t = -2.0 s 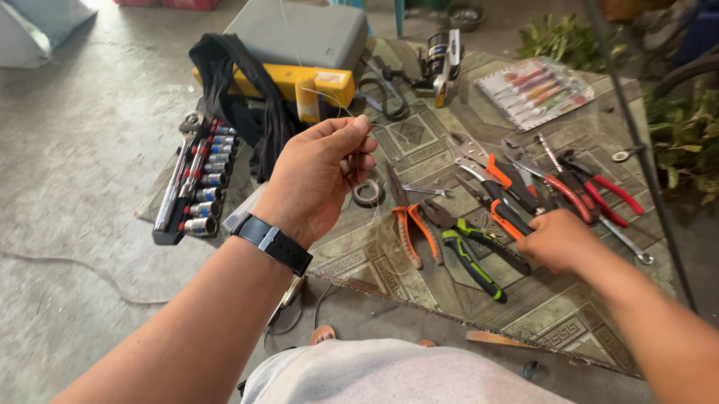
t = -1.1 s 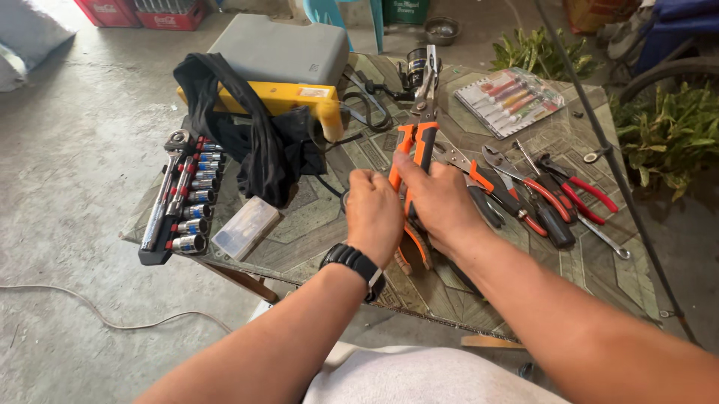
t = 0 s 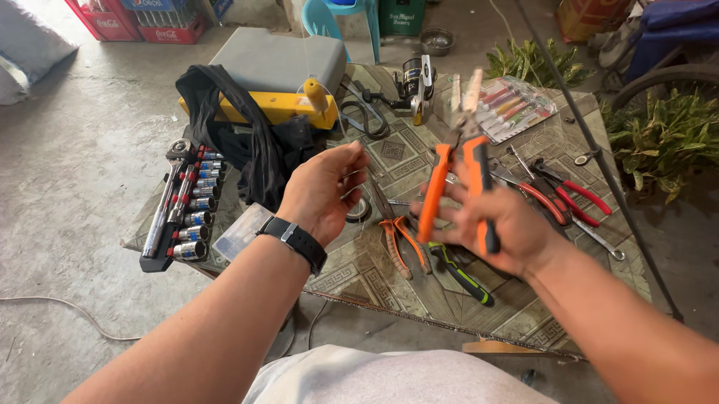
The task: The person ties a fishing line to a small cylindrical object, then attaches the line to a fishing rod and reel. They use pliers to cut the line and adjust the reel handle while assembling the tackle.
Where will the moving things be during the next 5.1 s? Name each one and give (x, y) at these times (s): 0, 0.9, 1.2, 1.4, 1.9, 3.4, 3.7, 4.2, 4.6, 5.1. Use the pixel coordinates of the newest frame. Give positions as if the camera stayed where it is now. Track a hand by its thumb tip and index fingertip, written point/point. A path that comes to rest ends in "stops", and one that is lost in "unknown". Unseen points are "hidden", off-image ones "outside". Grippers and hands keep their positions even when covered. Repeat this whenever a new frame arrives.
orange-and-black cutting pliers: (463, 157) (433, 198) (433, 195) (436, 196) (473, 200) (464, 227) stops
yellow cylindrical fishing float: (316, 97) (336, 109) (304, 124) (320, 117) (324, 108) (360, 97) (346, 80) (391, 69) (390, 50) (350, 94)
thin pale fishing line: (343, 130) (371, 135) (364, 130) (364, 128) (353, 130) (333, 152) (332, 183) (329, 180) (332, 174) hidden
left hand: (353, 148)/(357, 154) (376, 144)/(380, 152) (376, 141)/(380, 149) (380, 139)/(384, 145) (360, 143)/(368, 146) (293, 203)/(306, 208) (306, 222)/(309, 233) (283, 251)/(286, 255) (287, 253)/(288, 255) (337, 122)/(331, 120)
right hand: (463, 216)/(434, 173) (452, 254)/(450, 177) (451, 250)/(451, 181) (449, 249)/(454, 182) (475, 237)/(489, 196) (337, 133)/(370, 90) (366, 116)/(342, 67) (382, 48)/(377, 68) (374, 38)/(375, 52) (348, 103)/(350, 99)

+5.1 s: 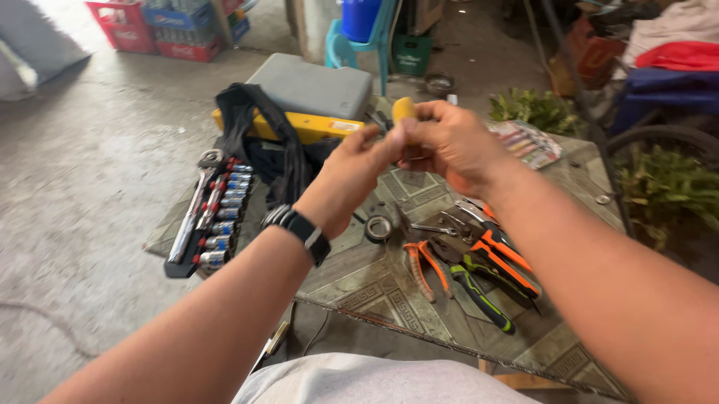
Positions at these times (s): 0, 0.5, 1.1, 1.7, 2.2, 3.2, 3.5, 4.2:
yellow cylindrical fishing float: (404, 114) (389, 99) (422, 108) (339, 161) (411, 100) (462, 93) (444, 91) hidden
fishing rod with maroon reel: (601, 151) (601, 151) (601, 151) (601, 151) (601, 151) (672, 282) (664, 269) outside
thin pale fishing line: hidden hidden hidden (419, 212) (472, 243) (697, 267) outside (703, 347)
left hand: (394, 139)/(377, 137) (397, 88)/(393, 90) (424, 63)/(424, 74) (348, 167)/(350, 175) (445, 218)/(437, 212) (570, 236)/(567, 242) (561, 237)/(558, 242) (701, 293)/(636, 278)
right hand: (405, 122)/(401, 119) (538, 185)/(552, 166) (486, 237)/(508, 191) (474, 251)/(466, 249) (507, 291)/(503, 270) (671, 311)/(672, 310) (680, 306)/(671, 301) (555, 114)/(573, 148)

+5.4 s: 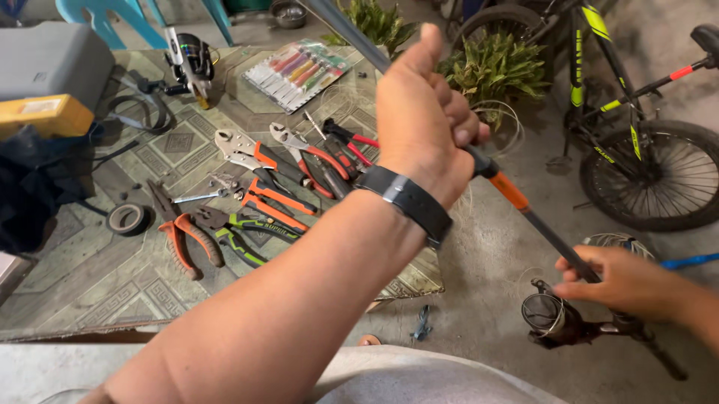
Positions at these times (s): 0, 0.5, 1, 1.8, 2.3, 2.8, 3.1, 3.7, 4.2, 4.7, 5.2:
fishing rod with maroon reel: (545, 230) (546, 211) (528, 195) (504, 209) (461, 205) (407, 146) (404, 99) (319, 62) (179, 118) (173, 133) (126, 150)
thin pale fishing line: (497, 129) (437, 132) (417, 97) (403, 74) (372, 11) outside outside outside outside outside outside
left hand: (421, 24)/(419, 92) outside unknown
right hand: (558, 293)/(566, 277) (557, 241)/(577, 271) (545, 200)/(555, 246) (519, 216)/(535, 266) (473, 205)/(498, 263) (416, 135)/(449, 208) (407, 87)/(447, 157) (279, 25)/(350, 111) outside/(99, 93) outside/(32, 88) (153, 149)/(173, 149)

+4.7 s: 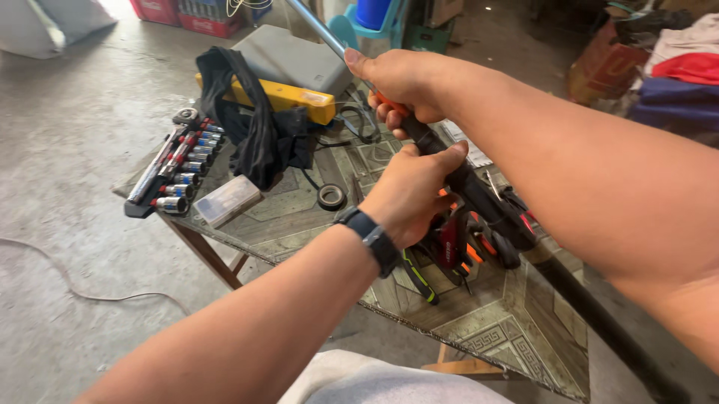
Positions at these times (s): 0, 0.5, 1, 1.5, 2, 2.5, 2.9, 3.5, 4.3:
fishing rod with maroon reel: (449, 163) (423, 164) (432, 162) (425, 189) (454, 212) (454, 211) (454, 182) (461, 169) (460, 161)
thin pale fishing line: (249, 7) (288, 44) (289, 55) (262, 56) outside (240, 5) (315, 226) (253, 75) (267, 48)
left hand: (461, 147)/(452, 150) (421, 116)/(417, 122) (301, 123)/(304, 132) (269, 87)/(263, 98) outside/(183, 14) (271, 61)/(282, 76) (327, 272)/(324, 271) (211, 384)/(214, 385) outside
right hand: (348, 49)/(373, 100) (450, 171)/(433, 171) (431, 198)/(429, 191) (432, 232)/(431, 228) (467, 264)/(457, 249) (466, 258)/(455, 245) (457, 223)/(455, 222) (460, 204)/(453, 199) (456, 189)/(458, 195)

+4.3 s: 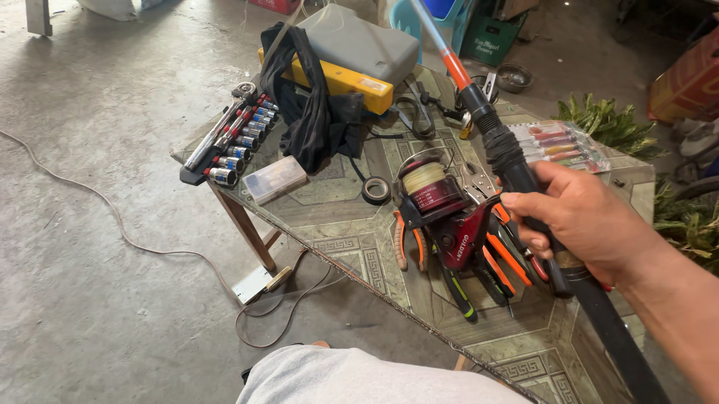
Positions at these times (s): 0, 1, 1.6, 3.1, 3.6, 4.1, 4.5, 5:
fishing rod with maroon reel: (511, 166) (538, 162) (534, 181) (455, 192) (467, 192) (470, 191) (457, 188) (466, 172)
thin pale fishing line: (315, 22) (370, 26) (339, 98) (402, 171) (417, 172) stops
left hand: (172, 358)/(176, 359) (336, 176)/(370, 223) (430, 107)/(445, 132) unknown
right hand: (502, 196)/(503, 203) (531, 209)/(537, 216) (532, 238)/(527, 238) (488, 222)/(496, 235) (498, 247)/(508, 263) (523, 252)/(494, 202) (512, 247)/(494, 207) (522, 220)/(502, 219)

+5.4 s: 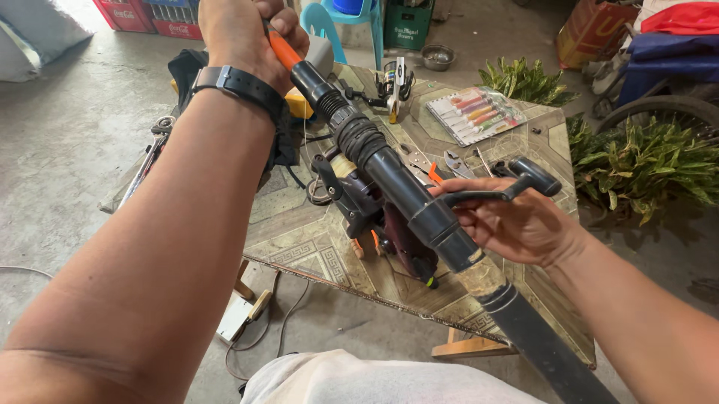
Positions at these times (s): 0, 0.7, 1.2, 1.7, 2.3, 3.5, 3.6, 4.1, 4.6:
fishing rod with maroon reel: (385, 168) (375, 175) (382, 177) (378, 175) (379, 181) (379, 185) (374, 187) stops
thin pale fishing line: (340, 165) (336, 171) (332, 164) (330, 151) (326, 158) hidden hidden hidden (364, 139)
left hand: outside (264, 30)/(273, 30) (271, 33)/(281, 39) (254, 18)/(267, 25) (248, 18)/(263, 22) outside/(275, 11) outside/(271, 14) outside/(261, 11) (236, 3)/(256, 10)
right hand: (499, 198)/(454, 187) (483, 171)/(443, 178) (411, 149)/(421, 184) (427, 176)/(428, 173) (418, 195)/(421, 189) (450, 212)/(427, 193) (454, 217)/(423, 193) (468, 225)/(436, 185) (482, 196)/(443, 169)

